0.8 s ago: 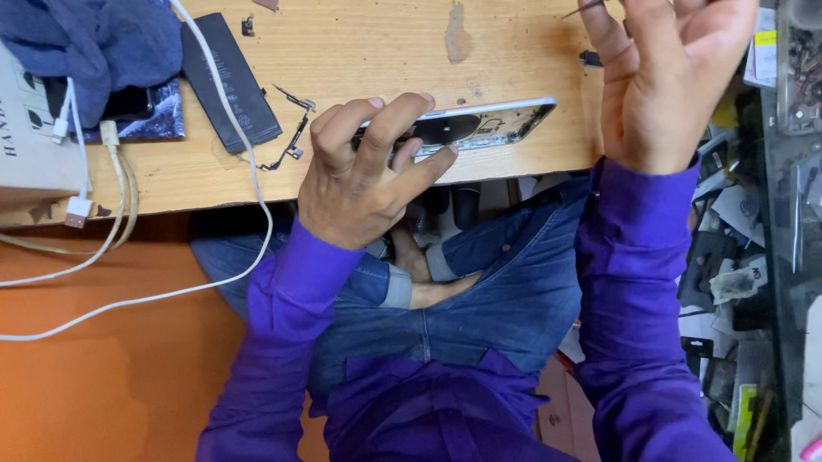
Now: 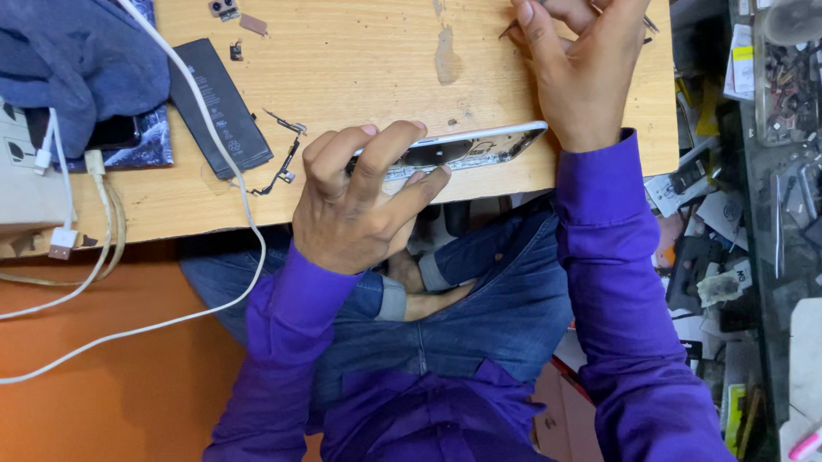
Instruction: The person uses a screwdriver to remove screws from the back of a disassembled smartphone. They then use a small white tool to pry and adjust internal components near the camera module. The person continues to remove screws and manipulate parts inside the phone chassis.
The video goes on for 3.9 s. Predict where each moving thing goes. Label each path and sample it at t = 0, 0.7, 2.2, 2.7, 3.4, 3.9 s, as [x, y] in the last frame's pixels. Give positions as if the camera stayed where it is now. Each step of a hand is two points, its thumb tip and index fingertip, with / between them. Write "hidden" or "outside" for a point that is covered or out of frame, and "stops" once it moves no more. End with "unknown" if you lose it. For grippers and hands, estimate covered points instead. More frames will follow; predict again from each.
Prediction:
silver precision screwdriver: [542, 4] [534, 175] [524, 157] [511, 158] [485, 156] [467, 144]
left hand: [422, 190]/[434, 184] [436, 205]/[427, 184] [426, 193]/[428, 181] [431, 188]/[426, 181] [427, 188]/[426, 181] [423, 194]/[424, 186]
right hand: [528, 10]/outside [500, 176]/[645, 165] [494, 158]/[636, 154] [479, 158]/[612, 142] [474, 153]/[524, 117] [451, 136]/[467, 103]

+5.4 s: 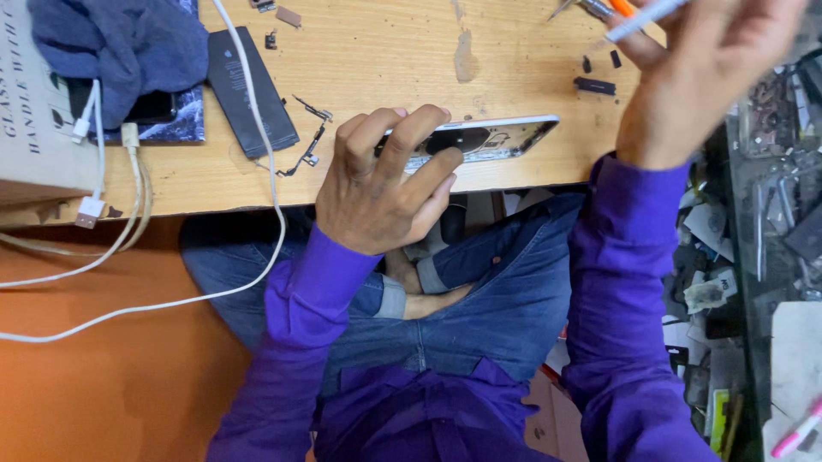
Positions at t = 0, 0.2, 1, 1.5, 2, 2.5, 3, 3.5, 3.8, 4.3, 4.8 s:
silver precision screwdriver: [652, 12] [636, 43] [574, 157] [524, 155] [528, 158] [539, 156] [507, 149] [503, 148] [491, 148] [490, 132] [498, 129]
left hand: [442, 179]/[445, 164] [445, 177]/[446, 164] [445, 179]/[436, 160] [444, 176]/[436, 160] [444, 175]/[435, 162] [432, 177]/[442, 154] [406, 161]/[433, 140] [403, 162]/[430, 138] [401, 162]/[427, 138] [410, 162]/[426, 131] [422, 157]/[417, 119]

